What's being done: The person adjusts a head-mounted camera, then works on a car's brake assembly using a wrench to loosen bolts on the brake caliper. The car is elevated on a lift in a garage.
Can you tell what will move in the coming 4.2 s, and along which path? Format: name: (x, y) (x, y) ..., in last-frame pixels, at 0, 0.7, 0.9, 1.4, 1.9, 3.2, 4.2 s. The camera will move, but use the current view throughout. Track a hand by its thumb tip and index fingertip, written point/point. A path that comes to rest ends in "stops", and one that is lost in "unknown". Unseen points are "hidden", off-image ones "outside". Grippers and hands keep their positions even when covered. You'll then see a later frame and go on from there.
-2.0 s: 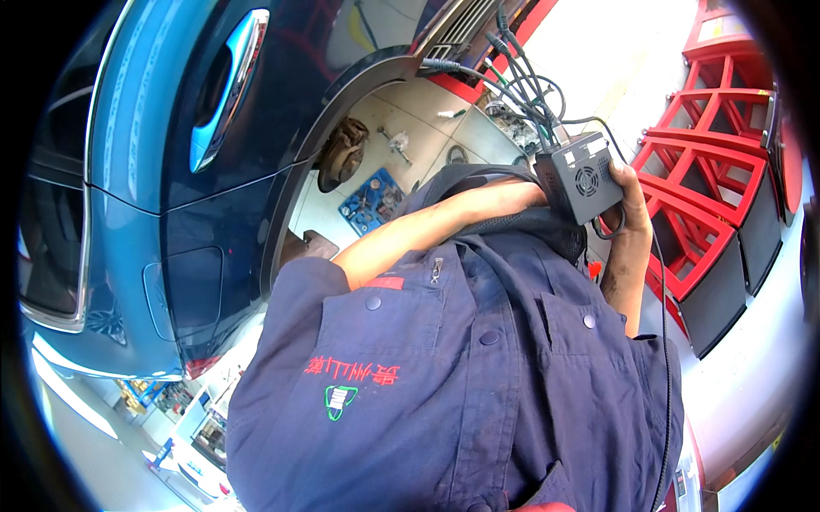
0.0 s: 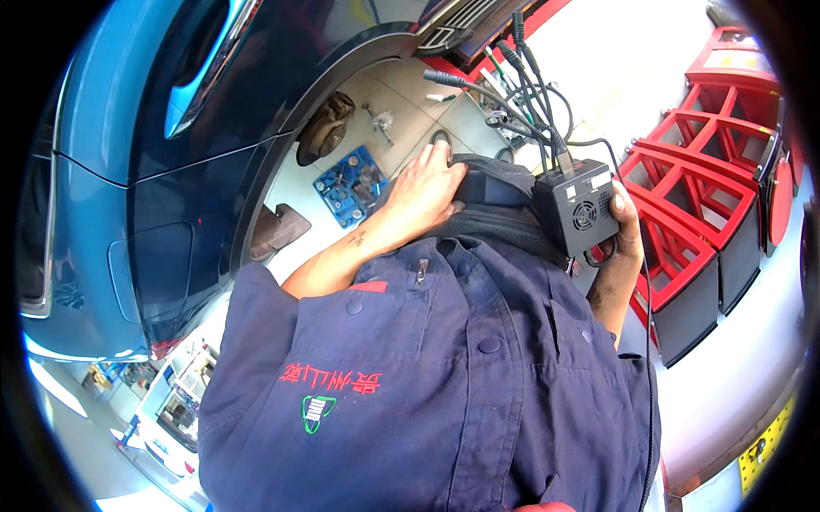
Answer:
black electronic box with cables: (577, 209) (570, 217) (570, 221) (540, 233) (543, 197) (485, 210) (545, 210)
left hand: (457, 204)/(458, 171) (455, 200)/(457, 169) (452, 201)/(458, 170) (463, 220)/(491, 207) (485, 182)/(538, 168) (436, 221)/(492, 170) (502, 216)/(520, 171)
right hand: (617, 201)/(575, 169) (612, 204)/(579, 178) (612, 208)/(577, 180) (564, 219)/(528, 197) (564, 164)/(535, 165) (550, 212)/(549, 196) (577, 201)/(583, 197)

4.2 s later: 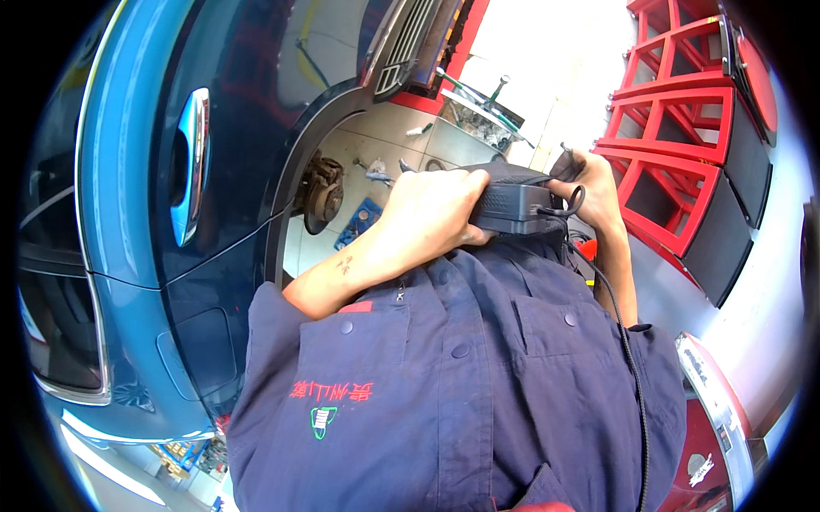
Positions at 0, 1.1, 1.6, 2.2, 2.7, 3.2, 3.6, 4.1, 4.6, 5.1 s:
black electronic box with cables: (515, 207) (529, 217) (514, 222) (544, 193) (528, 196) (511, 199) (534, 204) (495, 221) (521, 199) (521, 199)
silver combination wrench: (565, 152) (545, 151) (546, 148) (560, 144) (547, 151) (562, 159) (528, 165) (525, 234) (494, 170) (445, 244)
left hand: (477, 228)/(478, 181) (515, 246)/(566, 214) (499, 239)/(563, 216) (504, 242)/(553, 210) (508, 229)/(526, 200) (477, 230)/(458, 197) (512, 229)/(494, 202) (496, 237)/(467, 200) (412, 229)/(392, 223) (384, 200)/(398, 219)
right hand: (553, 184)/(558, 178) (539, 181)/(544, 172) (543, 179)/(547, 174) (557, 174)/(562, 168) (553, 176)/(555, 162) (555, 178)/(564, 170) (533, 169)/(537, 156) (528, 215)/(525, 201) (498, 206)/(499, 171) (466, 262)/(441, 217)

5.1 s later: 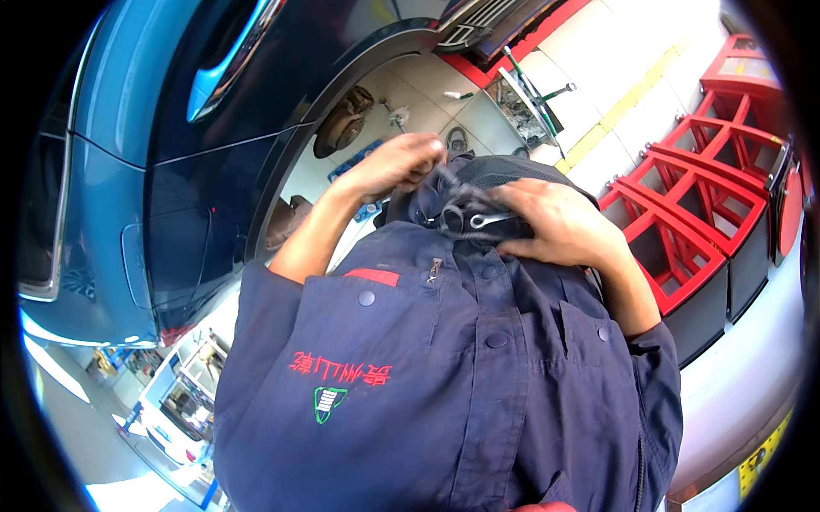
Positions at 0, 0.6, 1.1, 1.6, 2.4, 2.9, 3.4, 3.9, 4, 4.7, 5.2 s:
silver combination wrench: (491, 219) (479, 200) (471, 188) (487, 200) (622, 265) (594, 251) (591, 288) (628, 196) (583, 164) hidden hidden
left hand: (441, 150)/(445, 174) (450, 207)/(446, 183) (457, 176)/(447, 171) (456, 185)/(442, 181) (492, 198)/(489, 175) (495, 203)/(499, 171) (530, 207)/(522, 174) (461, 176)/(452, 162) (453, 200)/(447, 183) (422, 171)/(421, 170) (451, 190)/(450, 174)
right hand: (506, 245)/(497, 191) (509, 224)/(507, 216) (492, 202)/(496, 199) (516, 203)/(518, 188) (602, 269)/(598, 275) (589, 256)/(589, 253) (590, 283)/(582, 270) (609, 195)/(608, 179) (574, 171)/(568, 155) (473, 179)/(460, 164) (485, 182)/(484, 169)

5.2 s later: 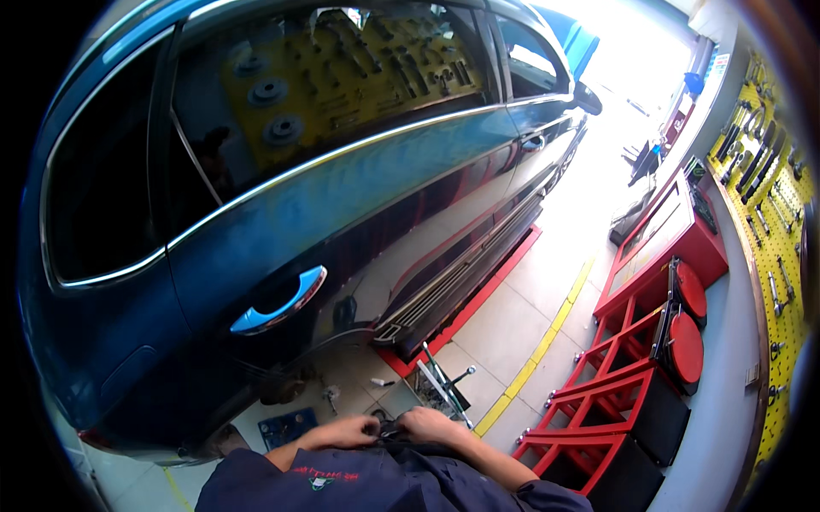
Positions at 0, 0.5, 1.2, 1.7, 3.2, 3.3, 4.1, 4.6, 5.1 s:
silver combination wrench: hidden hidden (409, 391) hidden (498, 433) (503, 447) (520, 488) (551, 485) (588, 478)
left hand: (375, 441)/(375, 432) (362, 460)/(363, 459) (365, 442)/(369, 437) (396, 422)/(396, 416) (370, 451)/(363, 448) (367, 452)/(360, 449) (464, 413)/(460, 405) (499, 458)/(493, 437) (486, 490)/(480, 464)
right hand: (400, 436)/(400, 429) (399, 432)/(402, 430) (402, 409)/(413, 404) (399, 432)/(414, 422) (482, 441)/(475, 426) (486, 455)/(482, 441) (507, 496)/(508, 487) (551, 495)/(541, 488) (564, 500)/(559, 499)

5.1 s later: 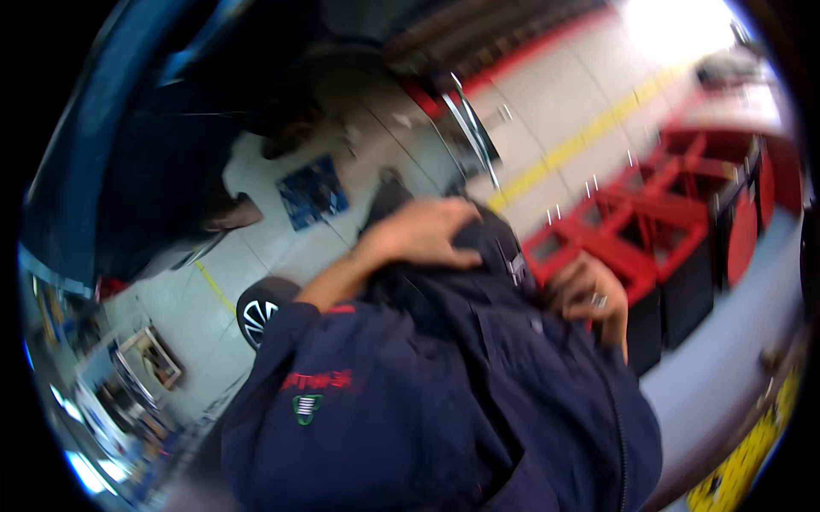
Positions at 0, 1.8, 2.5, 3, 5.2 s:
silver combination wrench: (598, 301) (268, 262) (331, 145) (315, 75) hidden
left hand: (471, 259)/(475, 220) (327, 259)/(350, 262) (338, 219)/(350, 223) (322, 175)/(324, 178) unknown
right hand: (560, 316)/(555, 312) (230, 316)/(271, 355) (323, 158)/(340, 163) (295, 84)/(292, 78) unknown

